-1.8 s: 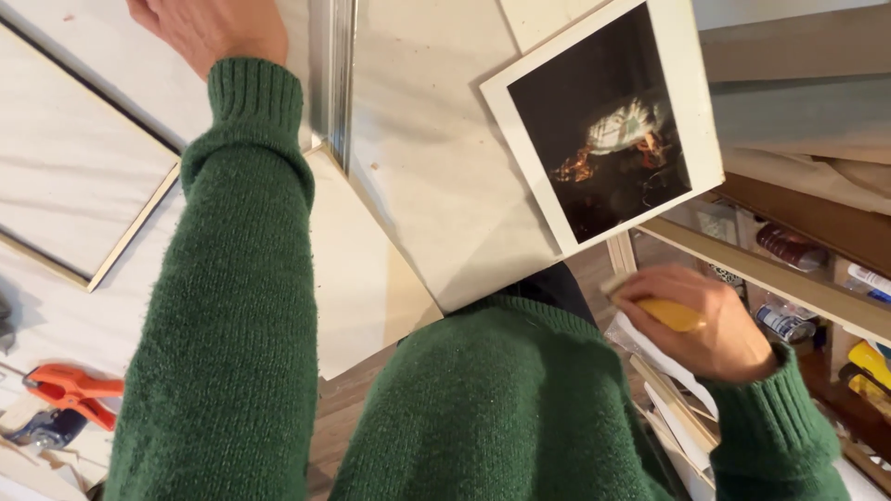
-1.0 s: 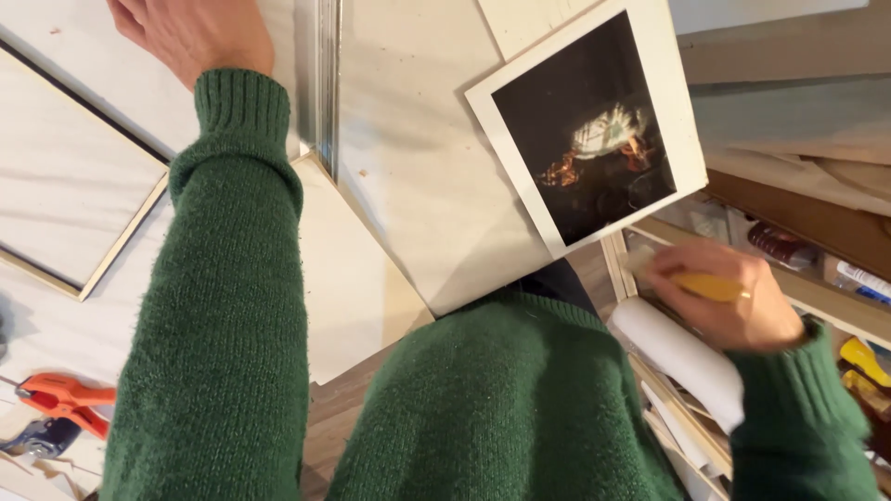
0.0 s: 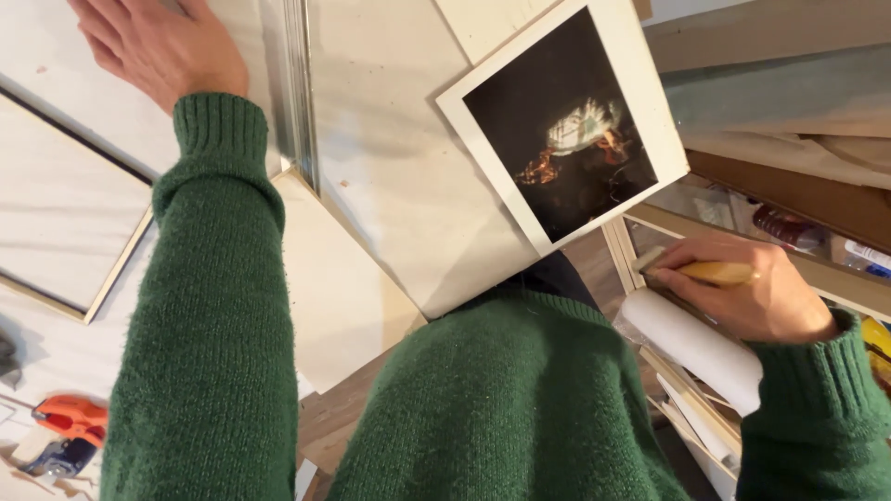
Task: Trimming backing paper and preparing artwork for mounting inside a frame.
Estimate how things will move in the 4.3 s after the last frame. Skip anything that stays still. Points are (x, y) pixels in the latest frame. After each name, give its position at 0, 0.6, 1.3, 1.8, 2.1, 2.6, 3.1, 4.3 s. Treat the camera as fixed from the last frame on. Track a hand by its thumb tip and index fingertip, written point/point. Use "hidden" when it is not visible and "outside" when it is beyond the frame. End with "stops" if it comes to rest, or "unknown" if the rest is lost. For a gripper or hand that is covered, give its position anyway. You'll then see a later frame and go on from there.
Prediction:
flat brush with yellow wooden handle: (700, 271) (665, 133) (671, 54) (727, 224) (709, 144) (702, 184) (686, 241) (691, 218)
right hand: (663, 276)/(666, 266) (633, 126)/(641, 124) (645, 64)/(642, 57) (686, 231)/(689, 218) (674, 143)/(683, 136) (662, 184)/(669, 169) (644, 255)/(643, 241) (666, 205)/(662, 205)

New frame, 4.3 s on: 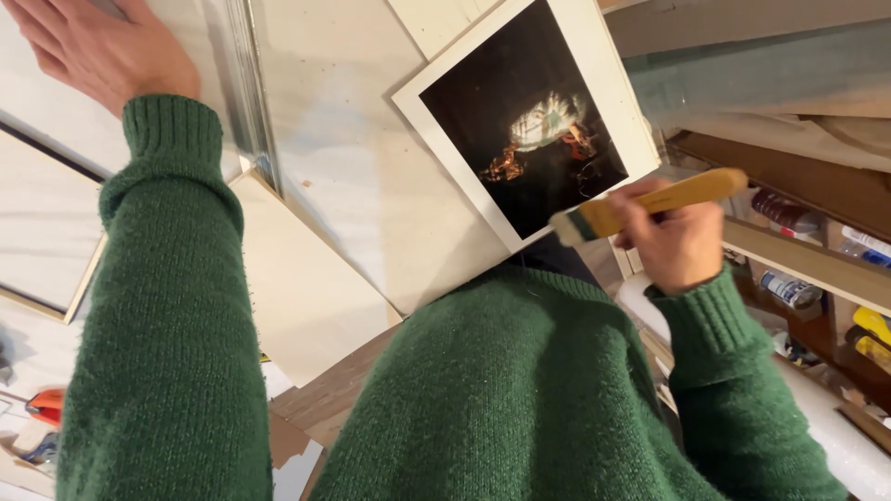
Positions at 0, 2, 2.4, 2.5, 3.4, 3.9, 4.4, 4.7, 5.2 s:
flat brush with yellow wooden handle: (647, 205) (627, 292) (492, 283) (448, 266) (380, 224) stops
beige backing paper sheet: (302, 283) (302, 283) (302, 283) (302, 283) (216, 292) (332, 305) (413, 258) (428, 195) (458, 108)
right hand: (623, 192)/(622, 192) (602, 313)/(595, 300) (476, 304)/(484, 290) (431, 281)/(456, 262) (283, 262)/(290, 245) (378, 273)/(392, 258) (500, 254)/(495, 231) (569, 250)/(563, 257) (591, 190)/(585, 189)

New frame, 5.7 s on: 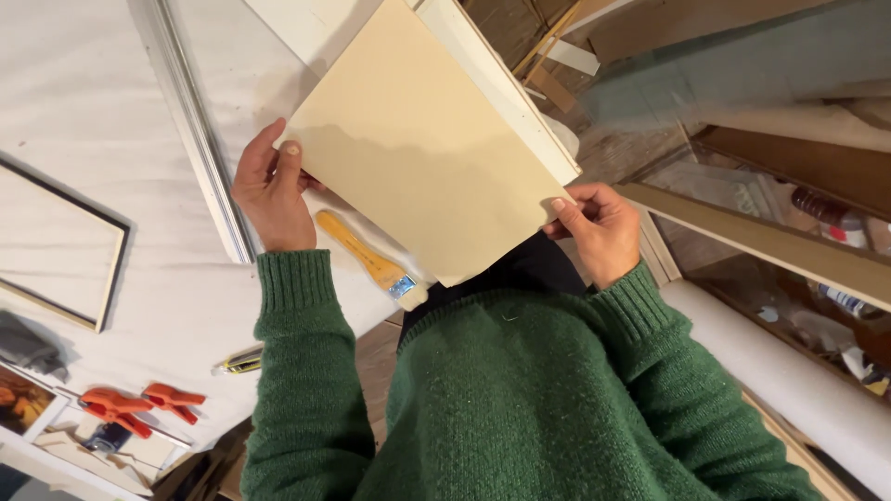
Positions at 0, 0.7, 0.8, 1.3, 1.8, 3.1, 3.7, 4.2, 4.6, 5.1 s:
beige backing paper sheet: (420, 146) (426, 139) (428, 139) (436, 135) (443, 124) stops
left hand: (292, 144)/(285, 122) (285, 123)/(286, 109) (285, 123)/(285, 111) (290, 130)/(290, 115) (286, 107)/(284, 95) (294, 111)/(292, 97) stops
right hand: (559, 203)/(560, 197) (565, 207)/(573, 202) (565, 207)/(574, 199) (571, 207)/(579, 198) (577, 194)/(585, 184) (583, 190)/(596, 185) stops

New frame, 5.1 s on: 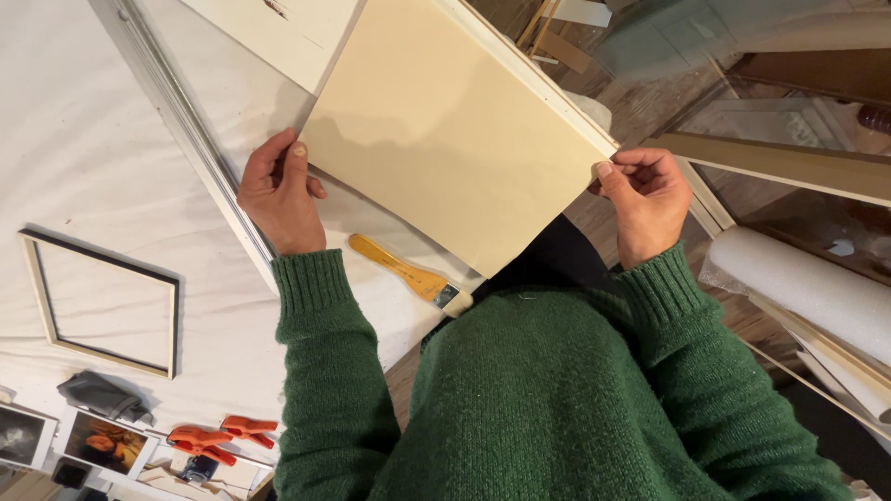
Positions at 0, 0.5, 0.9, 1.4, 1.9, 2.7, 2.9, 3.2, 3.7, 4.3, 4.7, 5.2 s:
beige backing paper sheet: (448, 131) (447, 130) (435, 125) (436, 121) (432, 122) (430, 122) (429, 123) (429, 124) (427, 124) (408, 179) stops
long metal ruler: (173, 109) (173, 109) (173, 109) (173, 109) (173, 109) (173, 109) (173, 109) (173, 109) (173, 109) (162, 180) (133, 216) (448, 334)
left hand: (299, 146)/(295, 135) (279, 151)/(273, 138) (517, 184)/(496, 121) (517, 192)/(505, 124) (517, 190)/(503, 123) (517, 189)/(502, 123) (516, 189)/(502, 123) (515, 189)/(502, 124) (513, 192)/(498, 125) (257, 251)/(200, 241) (199, 253)/(194, 251) (419, 353)/(389, 344)
right hand: (605, 167)/(618, 159) (605, 166)/(618, 158) (598, 162)/(612, 156) (572, 102)/(578, 89) (557, 94)/(563, 88) (556, 97)/(562, 96) (555, 95)/(564, 96) (555, 96)/(564, 97) (624, 67)/(615, 68) (515, 260)/(520, 258) (458, 312)/(466, 305) (503, 274)/(481, 272)

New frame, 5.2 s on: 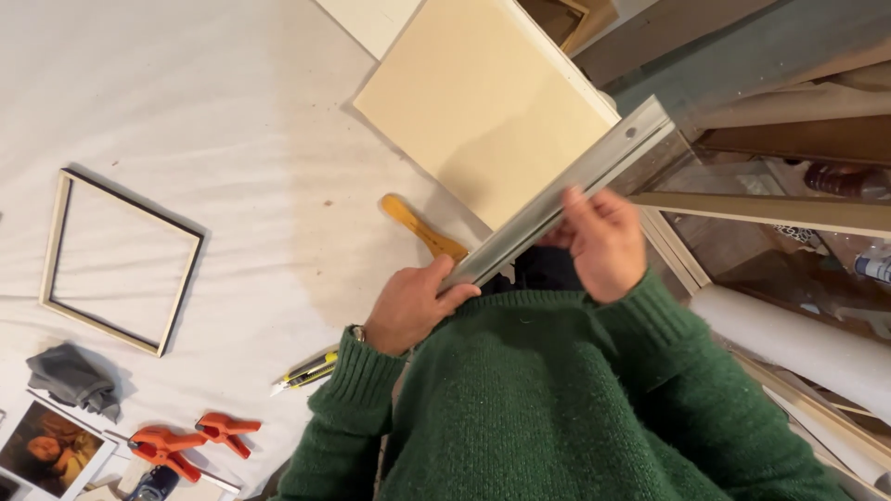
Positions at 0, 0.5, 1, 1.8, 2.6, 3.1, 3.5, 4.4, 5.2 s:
flat brush with yellow wooden handle: (432, 237) (432, 237) (432, 237) (381, 268) (371, 238) stops
long metal ruler: (550, 202) (466, 105) (472, 87) (477, 71) (477, 71) (477, 71) (490, 69) (502, 55) (499, 42)
yellow and black utility knife: (310, 372) (310, 372) (310, 372) (310, 372) (308, 352) (562, 207) (649, 162) (668, 138) (669, 131)
left hand: (474, 285)/(441, 280) (497, 198)/(495, 169) (428, 185)/(399, 166) (345, 234)/(331, 217) (291, 367)/(281, 350) (550, 201)/(570, 173) (511, 85)/(501, 55) (531, 71)/(505, 34) (528, 69)/(500, 22)
right hand: (576, 189)/(551, 192) (512, 306)/(503, 229) (591, 187)/(580, 200) (573, 235)/(578, 231) (559, 253)/(563, 244) (544, 247)/(555, 220) (606, 188)/(617, 183) (620, 160)/(634, 159) (626, 151)/(630, 146)

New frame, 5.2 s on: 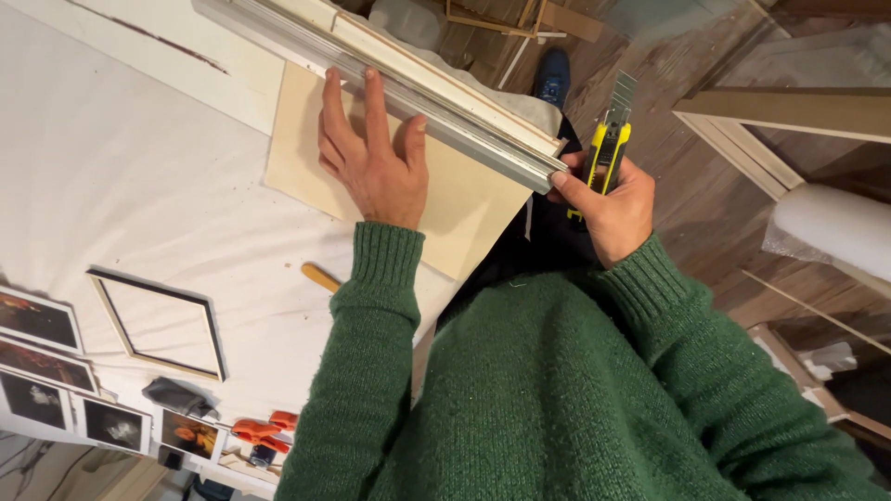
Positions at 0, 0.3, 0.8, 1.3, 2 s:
long metal ruler: (383, 86) (378, 87) (382, 67) (384, 64) (391, 65)
yellow and black utility knife: (604, 150) (604, 148) (617, 177) (597, 164) (589, 149)
left hand: (420, 115)/(371, 73) (418, 115)/(368, 74) (457, 131)/(402, 85) (495, 153)/(436, 93) (488, 150)/(422, 91)
right hand: (559, 177)/(567, 164) (555, 177)/(562, 164) (614, 201)/(624, 155) (609, 194)/(607, 143) (609, 174)/(606, 124)

